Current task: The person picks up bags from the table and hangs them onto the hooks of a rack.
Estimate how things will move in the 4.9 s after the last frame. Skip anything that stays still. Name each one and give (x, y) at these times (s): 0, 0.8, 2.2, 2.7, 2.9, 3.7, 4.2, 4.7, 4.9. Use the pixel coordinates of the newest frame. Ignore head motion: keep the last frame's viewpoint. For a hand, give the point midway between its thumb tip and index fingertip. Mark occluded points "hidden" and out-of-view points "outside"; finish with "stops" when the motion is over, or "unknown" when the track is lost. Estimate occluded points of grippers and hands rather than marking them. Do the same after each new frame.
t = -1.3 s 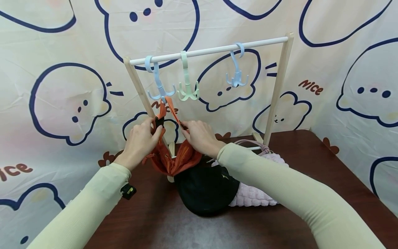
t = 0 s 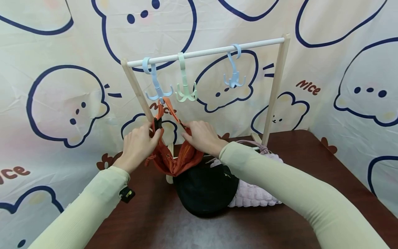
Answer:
orange waist bag: (177, 158) (178, 158) (180, 156) (181, 156) (181, 156) (183, 153) stops
left hand: (153, 130) (153, 133) (155, 141) (158, 144) (160, 146) (170, 153) (174, 157) (176, 162) (176, 164)
right hand: (178, 128) (182, 132) (190, 136) (195, 140) (197, 142) (204, 149) (207, 151) (211, 153) (212, 155)

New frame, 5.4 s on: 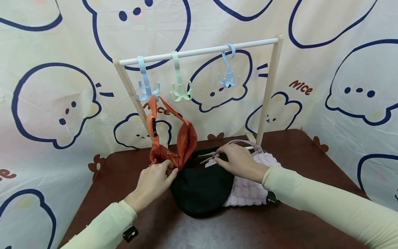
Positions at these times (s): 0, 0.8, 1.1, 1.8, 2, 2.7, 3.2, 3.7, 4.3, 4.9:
black crescent shoulder bag: (201, 191) (203, 190) (203, 190) (204, 189) (204, 189) (203, 192) (205, 194) (206, 197) (207, 200) (205, 201)
left hand: (171, 170) (176, 176) (179, 174) (183, 172) (185, 172) (184, 179) (186, 183) (188, 189) (189, 193) (179, 182)
right hand: (212, 156) (215, 157) (217, 158) (222, 156) (222, 157) (222, 156) (221, 156) (221, 158) (216, 155) (214, 155)

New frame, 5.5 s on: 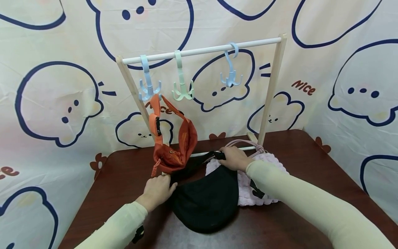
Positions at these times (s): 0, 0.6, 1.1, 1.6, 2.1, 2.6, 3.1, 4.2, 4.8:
black crescent shoulder bag: (206, 201) (206, 201) (205, 202) (205, 204) (205, 205) (206, 206) (208, 209) (211, 212) (214, 213)
left hand: (168, 186) (170, 182) (170, 185) (168, 186) (168, 184) (168, 183) (169, 183) (170, 178) (172, 175)
right hand: (215, 155) (216, 156) (215, 156) (214, 155) (214, 155) (218, 156) (223, 159) (231, 160) (236, 160)

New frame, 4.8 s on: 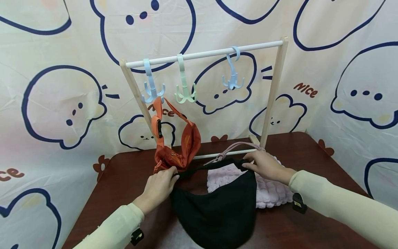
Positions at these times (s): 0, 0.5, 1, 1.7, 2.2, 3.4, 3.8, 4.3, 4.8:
black crescent shoulder bag: (216, 216) (217, 216) (218, 216) (218, 212) (219, 211) (217, 209) (217, 209) stops
left hand: (174, 177) (174, 175) (176, 171) (176, 168) (177, 166) (175, 162) (175, 162) stops
right hand: (238, 163) (240, 162) (242, 161) (243, 158) (244, 158) (242, 154) (241, 153) (239, 152) (238, 150)

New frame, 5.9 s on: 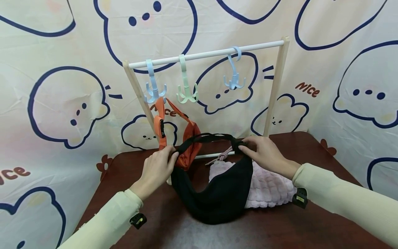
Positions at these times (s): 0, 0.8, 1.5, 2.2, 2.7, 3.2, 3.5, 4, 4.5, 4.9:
black crescent shoulder bag: (215, 201) (213, 197) (212, 193) (212, 191) (212, 189) (211, 187) (211, 185) (211, 181) (210, 176) (209, 176)
left hand: (173, 155) (171, 152) (169, 148) (170, 145) (170, 142) (169, 141) (169, 139) (169, 137) (168, 134) (167, 133)
right hand: (236, 146) (234, 144) (233, 143) (232, 140) (234, 140) (233, 138) (233, 136) (233, 134) (233, 129) (233, 127)

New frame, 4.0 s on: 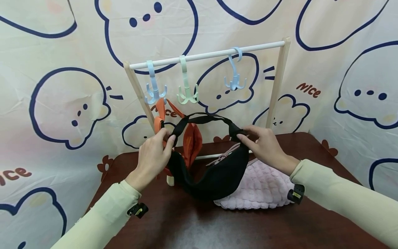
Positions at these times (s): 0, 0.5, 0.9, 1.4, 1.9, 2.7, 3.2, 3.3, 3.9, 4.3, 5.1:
black crescent shoulder bag: (211, 182) (211, 177) (210, 176) (209, 175) (210, 171) (209, 166) stops
left hand: (169, 138) (168, 135) (167, 134) (165, 130) (163, 125) (167, 117) (174, 116) (175, 116) (177, 117) (178, 115) (182, 118)
right hand: (234, 135) (234, 129) (234, 127) (235, 124) (235, 116) (230, 106) (227, 105) (227, 106) (225, 109) (223, 106) (219, 112)

